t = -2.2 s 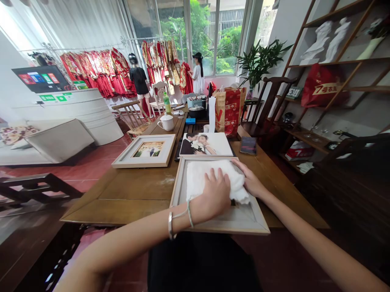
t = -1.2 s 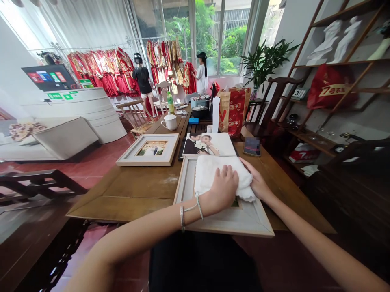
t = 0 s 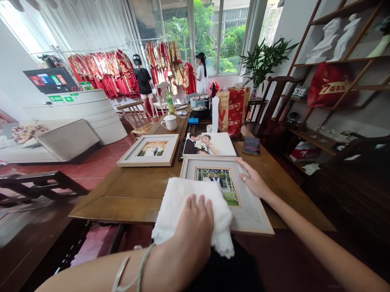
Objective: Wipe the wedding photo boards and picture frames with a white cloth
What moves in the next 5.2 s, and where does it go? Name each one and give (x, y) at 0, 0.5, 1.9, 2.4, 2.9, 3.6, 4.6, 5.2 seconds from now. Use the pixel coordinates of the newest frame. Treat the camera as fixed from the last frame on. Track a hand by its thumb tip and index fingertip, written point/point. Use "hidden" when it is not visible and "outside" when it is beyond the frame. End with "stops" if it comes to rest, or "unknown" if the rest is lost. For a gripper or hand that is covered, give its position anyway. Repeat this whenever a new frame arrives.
white cloth: (194, 213) (193, 186) (182, 211) (186, 174) (179, 216) (189, 170) (192, 166) (219, 224)
left hand: (202, 232)/(211, 202) (197, 204)/(207, 179) (185, 238)/(199, 201) (188, 190)/(198, 169) (177, 248)/(199, 208) (198, 184)/(203, 162) (201, 178)/(206, 158) (224, 258)/(240, 215)

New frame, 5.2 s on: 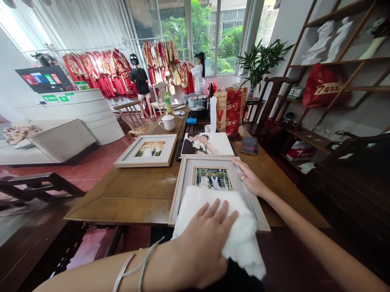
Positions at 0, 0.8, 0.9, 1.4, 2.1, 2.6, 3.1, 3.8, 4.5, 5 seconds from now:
white cloth: (218, 223) (222, 216) (224, 225) (214, 171) (223, 194) (227, 205) (196, 202) (186, 220) (182, 178) (198, 201)
left hand: (223, 257)/(239, 213) (229, 237)/(237, 204) (231, 251)/(240, 214) (223, 185)/(226, 165) (233, 211)/(238, 185) (238, 225)/(242, 197) (203, 217)/(213, 197) (190, 236)/(206, 211) (186, 195)/(196, 175) (203, 222)/(214, 193)
right hand: (238, 175)/(230, 160) (239, 175)/(230, 161) (239, 175)/(230, 160) (236, 174)/(231, 162) (239, 164)/(231, 160) (237, 170)/(231, 159) (237, 174)/(232, 159) stops

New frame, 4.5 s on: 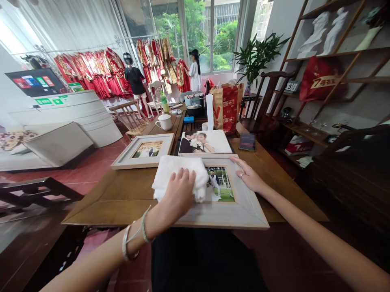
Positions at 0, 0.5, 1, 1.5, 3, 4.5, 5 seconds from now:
white cloth: (180, 178) (197, 199) (208, 177) (218, 194) (216, 171) (215, 214) (203, 171)
left hand: (184, 194)/(194, 174) (203, 220)/(213, 191) (216, 193)/(221, 170) (230, 211)/(234, 186) (226, 182)/(230, 165) (231, 244)/(235, 204) (213, 181)/(217, 164)

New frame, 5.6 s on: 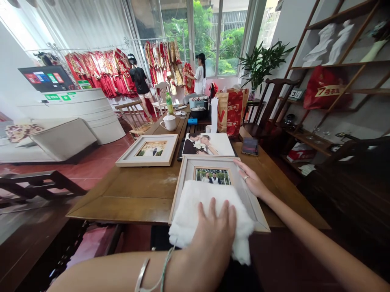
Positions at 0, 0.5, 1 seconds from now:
white cloth: (212, 215) (203, 180) (218, 178)
left hand: (221, 232)/(234, 208) (206, 195)/(223, 176) (226, 192)/(237, 176)

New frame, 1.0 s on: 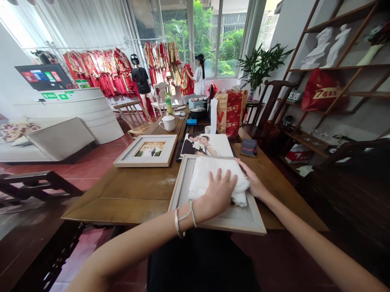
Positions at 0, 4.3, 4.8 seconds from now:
white cloth: (218, 179) (134, 198) (134, 198)
picture frame with green garden wedding photo: (213, 191) (146, 146) (149, 148)
right hand: (237, 173)/(234, 158) (164, 144)/(165, 141) (164, 135)/(167, 135)

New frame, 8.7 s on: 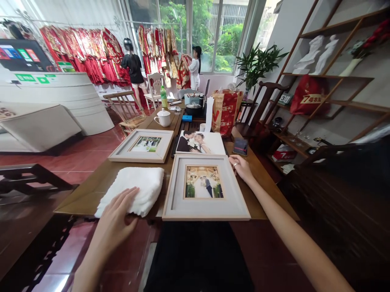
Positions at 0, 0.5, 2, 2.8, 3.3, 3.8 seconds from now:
white cloth: (132, 191) (138, 184) (174, 175) (184, 185) (184, 182) (184, 171)
left hand: (132, 214)/(140, 190) (133, 199)/(140, 183) (172, 187)/(187, 164) (186, 199)/(200, 178) (186, 197)/(200, 178) (188, 180)/(198, 161)
right hand: (229, 158)/(228, 158) (225, 167)/(225, 158) (229, 183)/(219, 172) (227, 179)/(216, 169) stops

